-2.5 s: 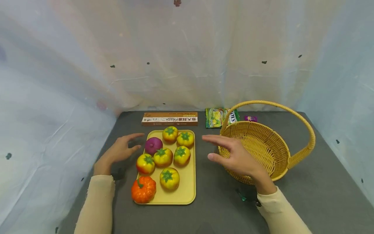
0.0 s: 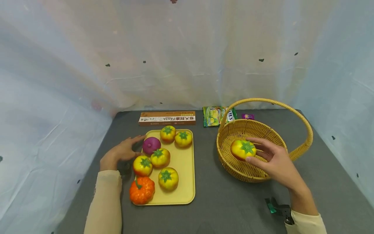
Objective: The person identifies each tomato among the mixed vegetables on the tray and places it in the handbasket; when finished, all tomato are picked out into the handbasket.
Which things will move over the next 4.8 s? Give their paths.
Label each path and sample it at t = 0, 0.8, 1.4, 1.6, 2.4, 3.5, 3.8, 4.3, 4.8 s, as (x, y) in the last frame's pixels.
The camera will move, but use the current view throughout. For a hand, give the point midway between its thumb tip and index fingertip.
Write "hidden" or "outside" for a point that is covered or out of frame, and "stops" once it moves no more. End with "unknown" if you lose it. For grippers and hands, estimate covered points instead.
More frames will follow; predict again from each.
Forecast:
yellow-red tomato: (243, 150) (232, 156) (227, 148) (224, 143) stops
yellow-red tomato: (168, 179) (168, 179) (168, 179) (168, 179) (166, 177) (248, 165) (248, 165) (235, 158) (236, 159)
right hand: (244, 149) (232, 150) (206, 161) (192, 171) (163, 178) (247, 163) (247, 162) (234, 157) (233, 152)

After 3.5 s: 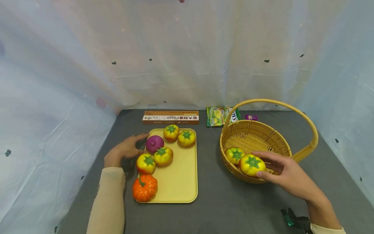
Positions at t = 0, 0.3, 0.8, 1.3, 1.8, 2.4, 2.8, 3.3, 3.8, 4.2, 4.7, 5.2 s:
yellow-red tomato: (252, 165) (252, 165) (239, 158) (240, 159) (237, 153) (232, 146) stops
yellow-red tomato: (186, 138) (186, 138) (186, 138) (186, 138) (186, 138) (186, 138) (186, 138) (187, 144) (237, 158) (268, 165) (252, 166) (243, 162)
right hand: (251, 163) (251, 163) (238, 158) (237, 152) (202, 138) (184, 129) (184, 136) (188, 142) (240, 156) (269, 163) (253, 163) (241, 160)

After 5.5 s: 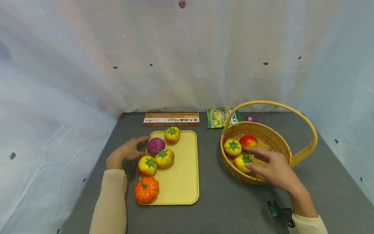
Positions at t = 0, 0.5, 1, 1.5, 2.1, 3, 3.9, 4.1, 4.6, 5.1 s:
yellow-red tomato: (243, 163) (242, 158) (241, 150) stops
yellow-red tomato: (165, 159) (165, 159) (165, 159) (165, 158) (187, 162) (264, 167) (259, 168) (267, 164) stops
right hand: (242, 158) (205, 152) (168, 151) (162, 156) (187, 161) (262, 165) (246, 158) (241, 155) (199, 145) (169, 131)

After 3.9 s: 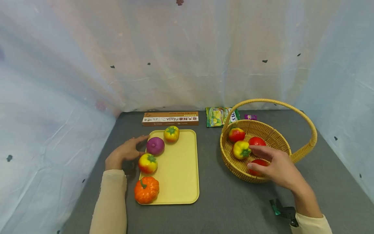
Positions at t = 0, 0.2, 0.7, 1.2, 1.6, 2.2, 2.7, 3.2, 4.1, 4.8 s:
yellow-red tomato: (259, 167) (265, 162) stops
yellow-red tomato: (171, 134) (171, 134) (171, 134) (171, 134) (171, 134) (170, 137) (176, 144) (221, 157) (240, 158) (243, 159)
right hand: (246, 157) (241, 154) (198, 144) (168, 131) (168, 131) (169, 136) (176, 141) (222, 154) (239, 157) (240, 154)

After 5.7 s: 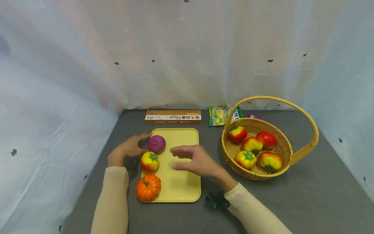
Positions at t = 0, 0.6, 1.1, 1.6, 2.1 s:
yellow-red tomato: (150, 162) (151, 160) (162, 161) (172, 165) (219, 148)
right hand: (169, 159) (148, 163) (158, 161) (171, 164) (216, 149)

